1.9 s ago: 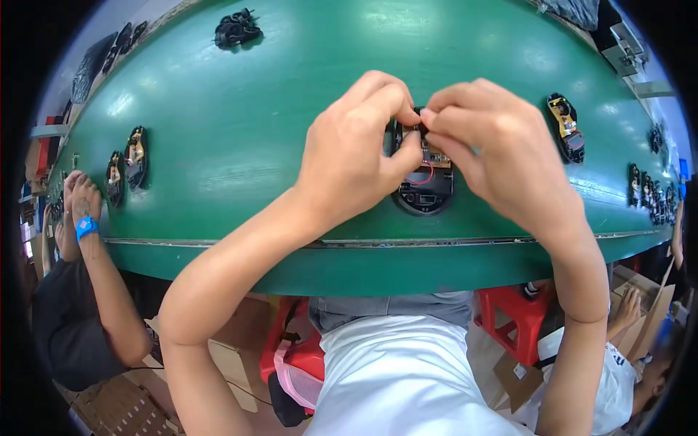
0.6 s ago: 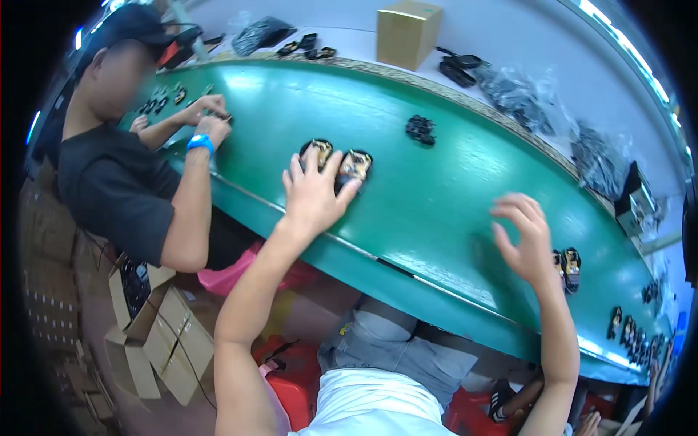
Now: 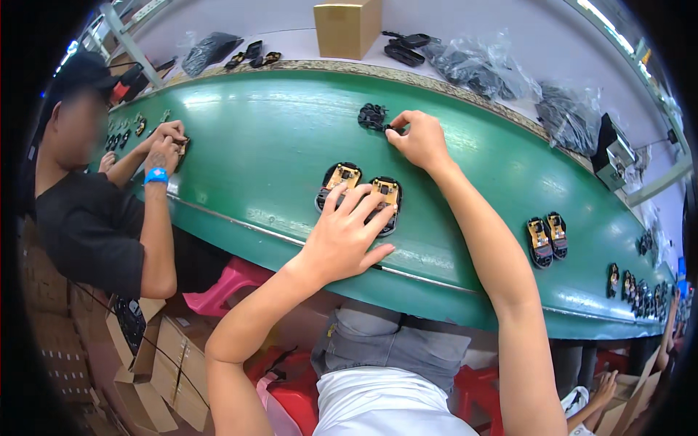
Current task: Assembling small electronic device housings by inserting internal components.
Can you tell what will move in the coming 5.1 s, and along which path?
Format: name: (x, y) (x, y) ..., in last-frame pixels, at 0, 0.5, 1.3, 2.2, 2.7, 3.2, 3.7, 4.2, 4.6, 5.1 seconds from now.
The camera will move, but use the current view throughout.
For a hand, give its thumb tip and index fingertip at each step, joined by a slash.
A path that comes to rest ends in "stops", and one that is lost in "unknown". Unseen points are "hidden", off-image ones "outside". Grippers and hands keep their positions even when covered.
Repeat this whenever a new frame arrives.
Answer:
black mouse base with circuit board: (383, 205) (416, 236) (466, 237) (461, 240) (462, 240) (459, 244) (467, 246) (480, 244) (541, 245) (541, 245)
black mouse base with circuit board: (338, 185) (351, 188) (351, 188) (351, 188) (351, 188) (351, 188) (351, 188) (351, 188) (358, 193) (383, 212)
black scroll wheel: (390, 129) (449, 164) (472, 214) (464, 223) (468, 223) (464, 225) hidden hidden hidden hidden
left hand: (388, 247)/(391, 210) (400, 243)/(409, 220) (453, 227)/(459, 209) (451, 229)/(454, 219) (452, 228)/(454, 218) (451, 229)/(452, 219) (465, 230)/(467, 219) (460, 222)/(465, 212) (375, 211)/(374, 180) (402, 228)/(396, 194)
right hand: (391, 134)/(397, 127) (448, 167)/(450, 162) (475, 222)/(477, 207) (471, 231)/(475, 212) (469, 230)/(475, 215) (467, 235)/(473, 223) (474, 230)/(475, 213) (471, 262)/(474, 225) (500, 218)/(504, 188) (401, 153)/(404, 120)

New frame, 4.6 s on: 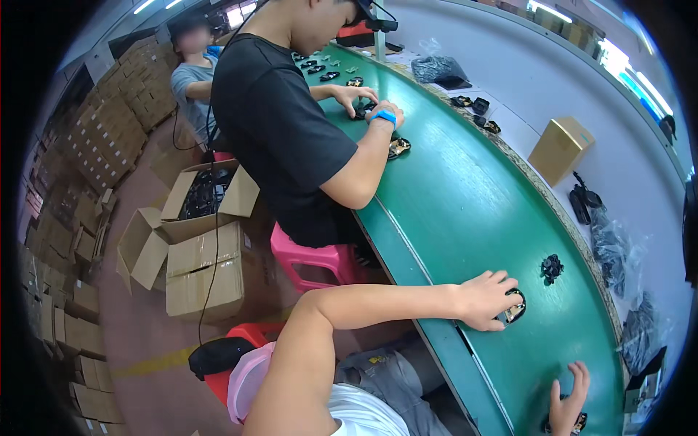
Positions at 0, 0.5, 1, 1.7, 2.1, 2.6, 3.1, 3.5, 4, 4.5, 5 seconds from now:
black mouse base with circuit board: (508, 307) (512, 332) (510, 341) (522, 361) (527, 380) (527, 373) (520, 372) (517, 372) (515, 374) (513, 371) (516, 366)
black scroll wheel: hidden hidden (554, 293) (551, 365) (548, 369) (541, 361) (534, 360) (532, 357) (530, 359) (532, 358) hidden
left hand: (498, 322)/(514, 301) (504, 347)/(519, 322) (515, 338)/(522, 322) (527, 349)/(532, 346) (534, 370)/(537, 363) (529, 360)/(537, 355) (525, 357)/(532, 351) (525, 356)/(531, 350) (524, 356)/(527, 349) (524, 355)/(531, 350) (525, 335)/(529, 336)
right hand: (558, 384)/(576, 366) (538, 291)/(557, 271) (551, 291)/(554, 285) (548, 368)/(551, 364) (548, 376)/(554, 366) (541, 369)/(551, 359) (533, 369)/(543, 356) (531, 365)/(540, 356) (533, 369)/(537, 364) (533, 367)/(542, 356) (504, 375)/(539, 341)

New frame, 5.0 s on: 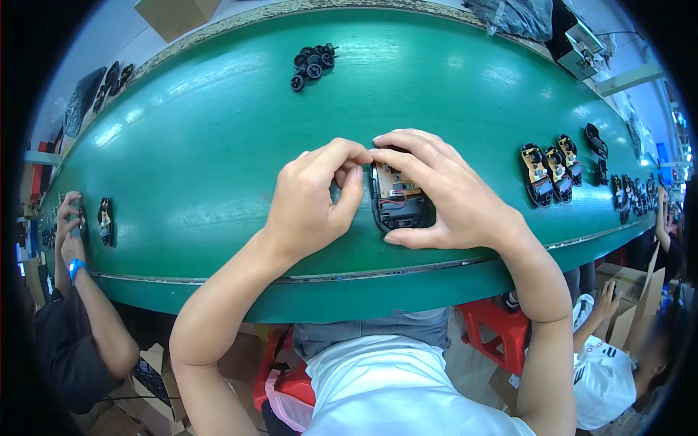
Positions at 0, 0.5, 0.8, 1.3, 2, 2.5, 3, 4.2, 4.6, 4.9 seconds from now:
black mouse base with circuit board: (401, 196) (518, 161) stops
bunch of black scroll wheels: (313, 64) (313, 64) (313, 64) (313, 64) hidden hidden (306, 29) hidden outside (415, 412)
left hand: (355, 170)/(362, 163) (351, 174)/(356, 167) (344, 178)/(351, 170) (291, 78)/(286, 29) (317, 13)/(330, 11) (262, 29)/(270, 21) (278, 15)/(298, 3) outside unknown
right hand: (396, 233)/(382, 152) (447, 170)/(459, 131) (378, 200)/(377, 160) (303, 97)/(336, 26) (328, 17)/(337, 14) (289, 17)/(282, 23) (356, 2)/outside outside unknown

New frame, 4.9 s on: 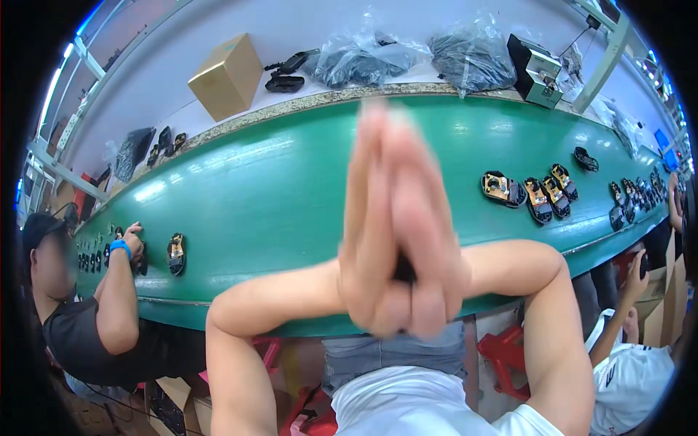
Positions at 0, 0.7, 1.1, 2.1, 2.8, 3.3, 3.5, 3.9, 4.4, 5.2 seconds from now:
bunch of black scroll wheels: (404, 267) (389, 285) (365, 280) (264, 254) (376, 166) (392, 155) (397, 174) (399, 184) (399, 194) (394, 193)
left hand: (379, 336)/(397, 284) (406, 305)/(401, 200) (361, 346)/(322, 259) (343, 332)/(174, 68) (303, 26)/(296, 1) (374, 146)/(369, 138) (394, 195)/(383, 173) (401, 201)/(389, 182) (395, 204)/(387, 188) (375, 195)/(371, 180)
right hand: (380, 292)/(367, 282) (325, 398)/(323, 408) (358, 413)/(320, 378) (444, 312)/(377, 123) (384, 55)/(351, 43) (384, 117)/(373, 126) (388, 140)/(382, 153) (392, 154)/(379, 164) (394, 161)/(389, 178) (375, 193)/(380, 192)

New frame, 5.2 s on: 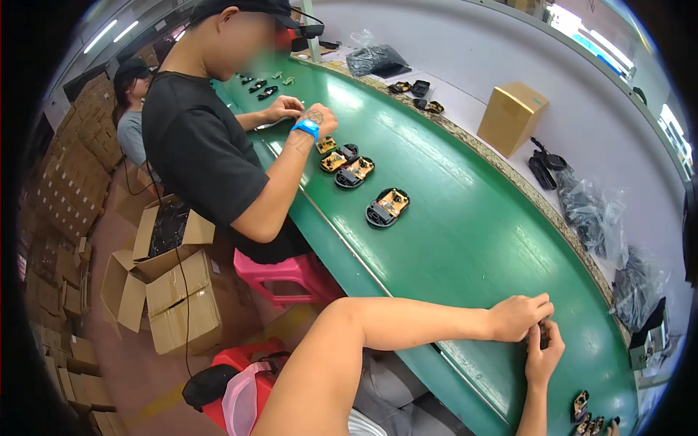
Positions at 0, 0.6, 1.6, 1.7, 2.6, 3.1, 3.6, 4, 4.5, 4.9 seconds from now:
bunch of black scroll wheels: (542, 338) (548, 337) (549, 346) (550, 346) (548, 346) (548, 341) (527, 362) (545, 364) stops
left hand: (532, 325)/(544, 316) (532, 328)/(541, 319) (534, 329)/(536, 324) (535, 326)/(533, 324) (523, 302)/(507, 298) (516, 280)/(514, 271) (527, 319)/(526, 306) (544, 341)/(544, 328) (545, 352)/(552, 343) (546, 356)/(554, 340)
right hand: (535, 325)/(536, 326) (539, 325)/(540, 330) (545, 331)/(539, 337) (545, 329)/(539, 336) (541, 330)/(536, 337) (539, 328)/(537, 332) (518, 355)/(524, 338) (559, 340)/(549, 340) stops

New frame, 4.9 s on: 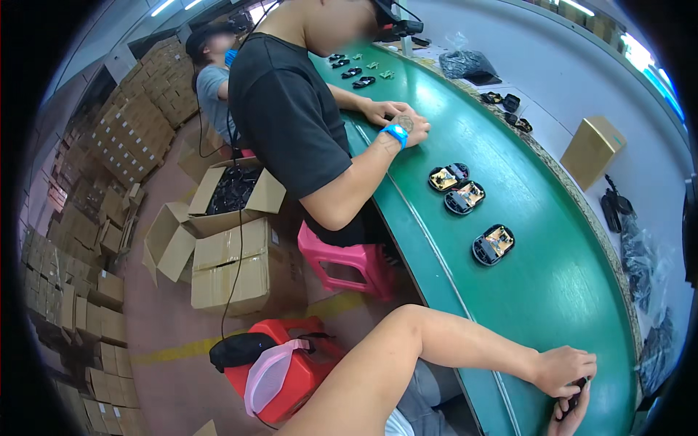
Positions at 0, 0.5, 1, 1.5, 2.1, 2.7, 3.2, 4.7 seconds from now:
left hand: (573, 392)/(584, 378) (566, 388)/(579, 377) (563, 378)/(576, 373) (561, 382)/(577, 376) (564, 389)/(582, 377) (548, 416)/(556, 408) (558, 408)/(561, 400) (566, 394)/(577, 381)
right hand: (590, 379)/(577, 381) (582, 383)/(575, 380) (570, 380)/(565, 374) (565, 380)/(566, 377) (578, 378)/(572, 380) (585, 381)/(582, 376) (581, 384)/(577, 375) (580, 378)/(569, 377)

